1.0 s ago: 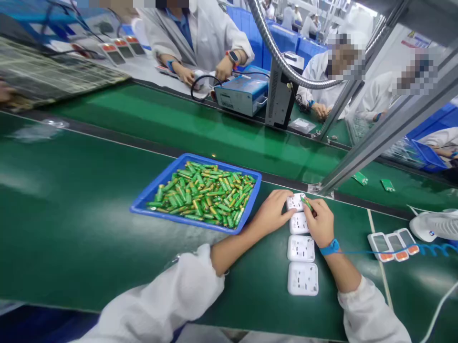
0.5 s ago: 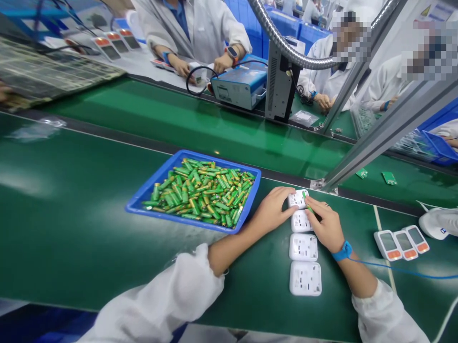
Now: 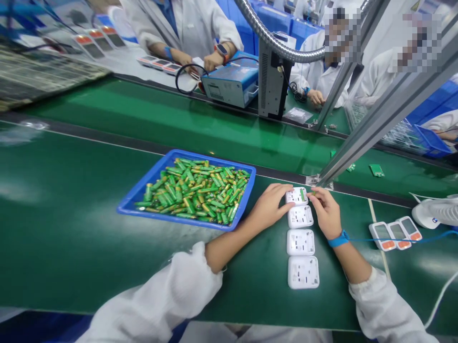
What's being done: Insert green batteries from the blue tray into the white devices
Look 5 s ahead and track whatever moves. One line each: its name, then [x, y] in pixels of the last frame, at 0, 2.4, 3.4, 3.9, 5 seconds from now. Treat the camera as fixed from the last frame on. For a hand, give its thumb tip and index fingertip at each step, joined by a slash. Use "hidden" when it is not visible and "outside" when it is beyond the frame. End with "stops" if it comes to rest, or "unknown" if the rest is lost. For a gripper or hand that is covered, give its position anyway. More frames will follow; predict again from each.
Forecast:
green battery: hidden [275, 201] [309, 219] stops
left hand: [292, 203]/[294, 191] [296, 202]/[299, 191] [298, 217]/[303, 204] [298, 217]/[303, 204] [299, 216]/[302, 207]
right hand: [311, 197]/[310, 190] [276, 209]/[274, 202] [314, 229]/[310, 224] [313, 233]/[308, 228] [312, 212]/[308, 207]

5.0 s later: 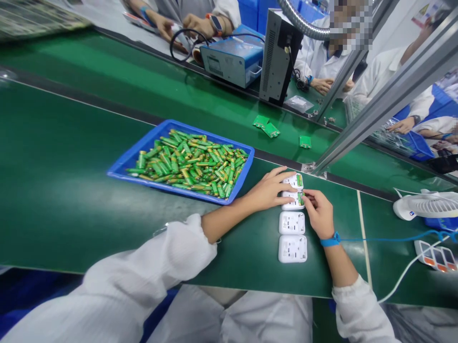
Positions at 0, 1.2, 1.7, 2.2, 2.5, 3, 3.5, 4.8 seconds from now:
green battery: hidden hidden hidden [303, 180] [320, 213] [315, 211] stops
pair of green circuit boards: [266, 126] [266, 126] [266, 126] [266, 126] [266, 126] [248, 125] [230, 124] [271, 104]
green circuit board: [305, 142] [305, 142] [305, 142] [305, 142] [305, 142] [305, 142] [305, 142] [281, 100]
right hand: [305, 198]/[301, 193] [190, 184]/[197, 189] [192, 174]/[190, 175] [297, 193]/[301, 185] [320, 216]/[321, 210] [317, 215]/[314, 212] [317, 216]/[314, 213] [320, 212]/[312, 209]

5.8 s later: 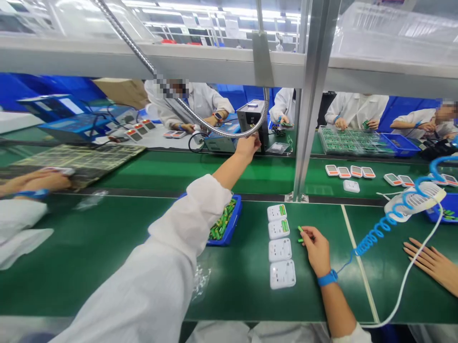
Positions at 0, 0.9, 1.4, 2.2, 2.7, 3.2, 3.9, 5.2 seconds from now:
green battery: [301, 230] [301, 229] [290, 240] [286, 247] [287, 246] [287, 246] [287, 246] [289, 243]
green battery: [301, 240] [301, 239] [293, 253] hidden hidden [297, 247] [288, 245] [291, 243]
left hand: [259, 129]/[256, 133] [278, 234]/[282, 226] [278, 245]/[280, 234] [278, 251]/[281, 244] [278, 251]/[280, 244] [278, 253]/[280, 244] [277, 265]/[283, 246] [274, 230]/[277, 215]
right hand: [301, 230]/[300, 230] [301, 232]/[303, 228] [290, 244]/[292, 242] [294, 260]/[284, 253] [294, 255]/[292, 249] [296, 249]/[297, 246] [290, 243]/[292, 242] [273, 253]/[288, 235]

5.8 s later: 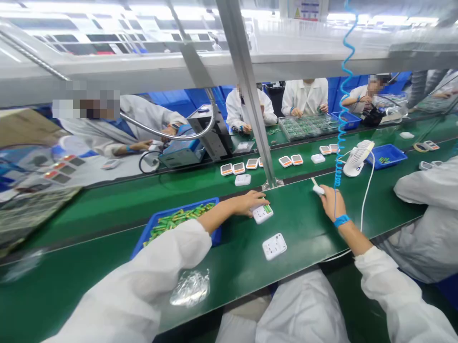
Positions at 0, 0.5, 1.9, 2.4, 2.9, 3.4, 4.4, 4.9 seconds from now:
white square device: [259, 202] [263, 206] [315, 188] stops
white square device: [263, 213] [272, 220] [328, 188] [332, 186] stops
white square device: [318, 189] [340, 184] [340, 184] [340, 184] [340, 184] hidden hidden hidden
white square device: [243, 179] [243, 179] [243, 179] [243, 179] [256, 205] [267, 226] [276, 229] [276, 229]
white square device: [318, 158] [318, 158] [318, 158] [318, 158] [278, 162] [288, 205] [273, 214] [273, 214]
white square device: [406, 135] [406, 135] [406, 135] [406, 135] [406, 135] [406, 135] [315, 152] [297, 169]
green battery: [268, 209] [276, 214] hidden hidden hidden hidden hidden hidden
left hand: [250, 216]/[268, 204] [261, 216]/[268, 199] [317, 203]/[323, 194] unknown
right hand: [322, 195]/[318, 188] [276, 218]/[283, 204] [331, 194]/[323, 190] [292, 171]/[292, 167] [284, 170]/[285, 165] [288, 207]/[288, 199] [315, 153]/[320, 150] [297, 174]/[306, 170]

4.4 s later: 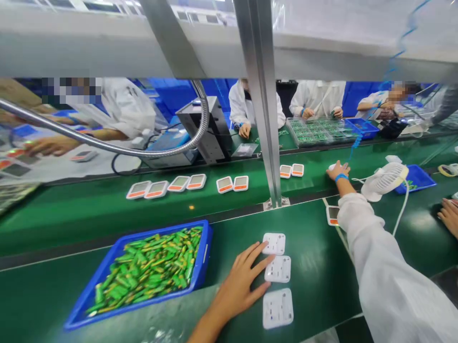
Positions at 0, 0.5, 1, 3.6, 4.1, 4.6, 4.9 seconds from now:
white square device: [332, 169] [313, 191] [281, 226] hidden [261, 226] stops
green battery: hidden hidden hidden [151, 274] [221, 244] [265, 225] [262, 224]
right hand: [328, 167]/[334, 163] [307, 191]/[316, 186] [287, 208]/[297, 203] [137, 277]/[148, 273] [267, 217]/[270, 216] [266, 223]/[264, 221] [268, 232]/[262, 226]

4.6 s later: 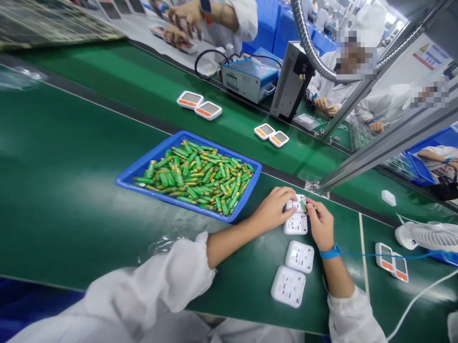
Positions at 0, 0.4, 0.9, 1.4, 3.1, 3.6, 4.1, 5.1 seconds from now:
green battery: hidden hidden hidden hidden hidden [210, 195] [287, 202] [307, 229]
right hand: [308, 205]/[303, 201] [306, 215]/[301, 205] [310, 210]/[306, 199] [308, 202]/[308, 200] [221, 199]/[217, 200] [204, 197]/[207, 197] [292, 211]/[290, 202] [307, 235]/[303, 227]

